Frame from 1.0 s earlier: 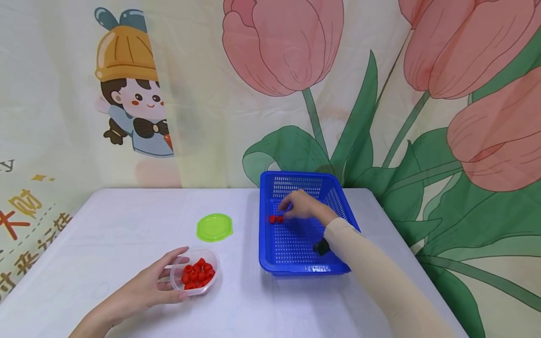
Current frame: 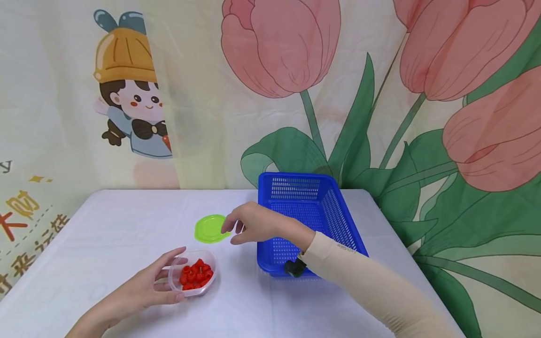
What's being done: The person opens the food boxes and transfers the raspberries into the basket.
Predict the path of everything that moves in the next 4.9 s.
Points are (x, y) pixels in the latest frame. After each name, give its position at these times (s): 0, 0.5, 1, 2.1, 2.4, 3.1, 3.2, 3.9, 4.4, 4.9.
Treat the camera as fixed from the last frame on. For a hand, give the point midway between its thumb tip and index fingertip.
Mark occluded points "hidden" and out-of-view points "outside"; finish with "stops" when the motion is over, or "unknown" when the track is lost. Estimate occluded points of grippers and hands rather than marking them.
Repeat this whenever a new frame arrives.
red raspberry: hidden hidden hidden hidden hidden (195, 273) (196, 270) (253, 211) (280, 201) (284, 203)
right hand: (215, 237) (188, 259) (181, 269) (179, 278) (179, 278) (182, 273) (185, 269) (238, 213) (265, 202) (270, 203)

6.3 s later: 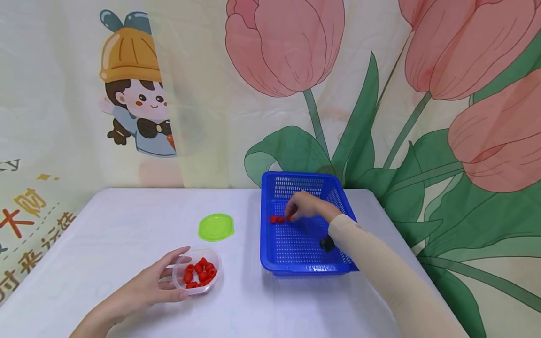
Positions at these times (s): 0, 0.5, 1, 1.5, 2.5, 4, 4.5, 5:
right hand: (275, 218) (276, 218) (272, 210) (237, 220) (186, 264) (180, 278) stops

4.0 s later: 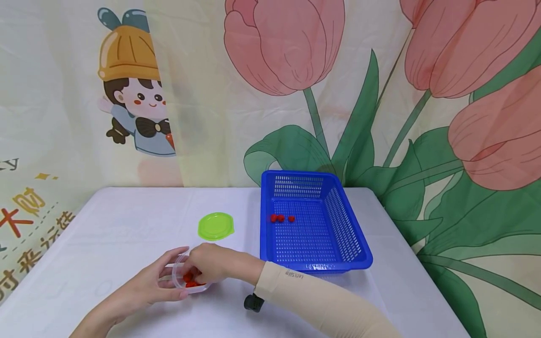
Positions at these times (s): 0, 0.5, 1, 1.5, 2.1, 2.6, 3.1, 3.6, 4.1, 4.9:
red raspberry: hidden hidden hidden hidden hidden hidden hidden (196, 270) (217, 241) (283, 199)
right hand: (179, 278) (179, 276) (180, 274) (179, 274) (175, 276) (173, 277) (173, 276) (183, 268) (204, 239) (268, 198)

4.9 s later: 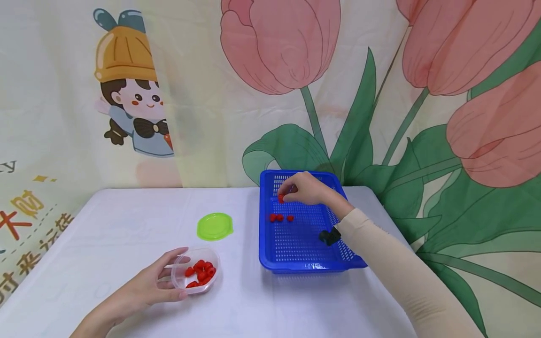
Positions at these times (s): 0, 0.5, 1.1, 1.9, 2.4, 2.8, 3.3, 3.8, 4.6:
red raspberry: (281, 198) (292, 205) (296, 215) stops
right hand: (266, 197) (279, 203) (283, 212) (281, 215) (279, 211) (262, 204) (227, 221) (195, 248) (180, 265)

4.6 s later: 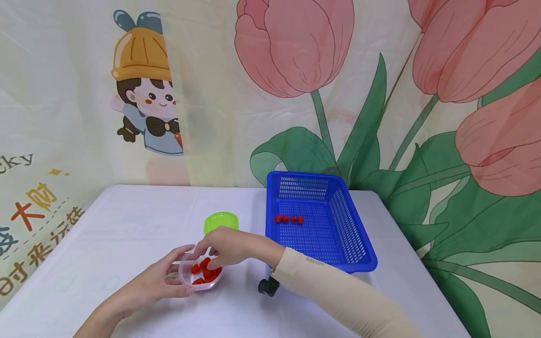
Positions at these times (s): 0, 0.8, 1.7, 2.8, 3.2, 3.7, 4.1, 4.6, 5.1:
red raspberry: hidden hidden (207, 267) (220, 251) (257, 217) (293, 200) (304, 204) (307, 213) (307, 218)
right hand: (188, 262) (191, 268) (194, 269) (206, 251) (240, 218) (277, 201) (289, 205) (292, 212) (294, 217)

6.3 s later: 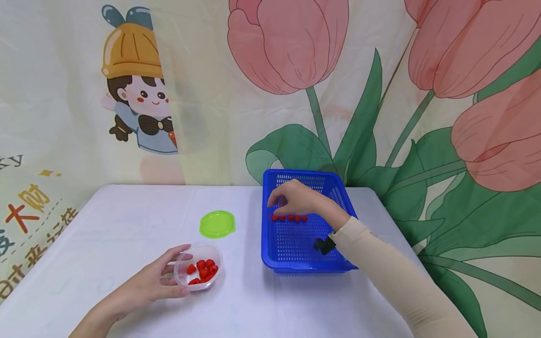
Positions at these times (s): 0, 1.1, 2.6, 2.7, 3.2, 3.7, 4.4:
right hand: (259, 210) (191, 258) (178, 274) stops

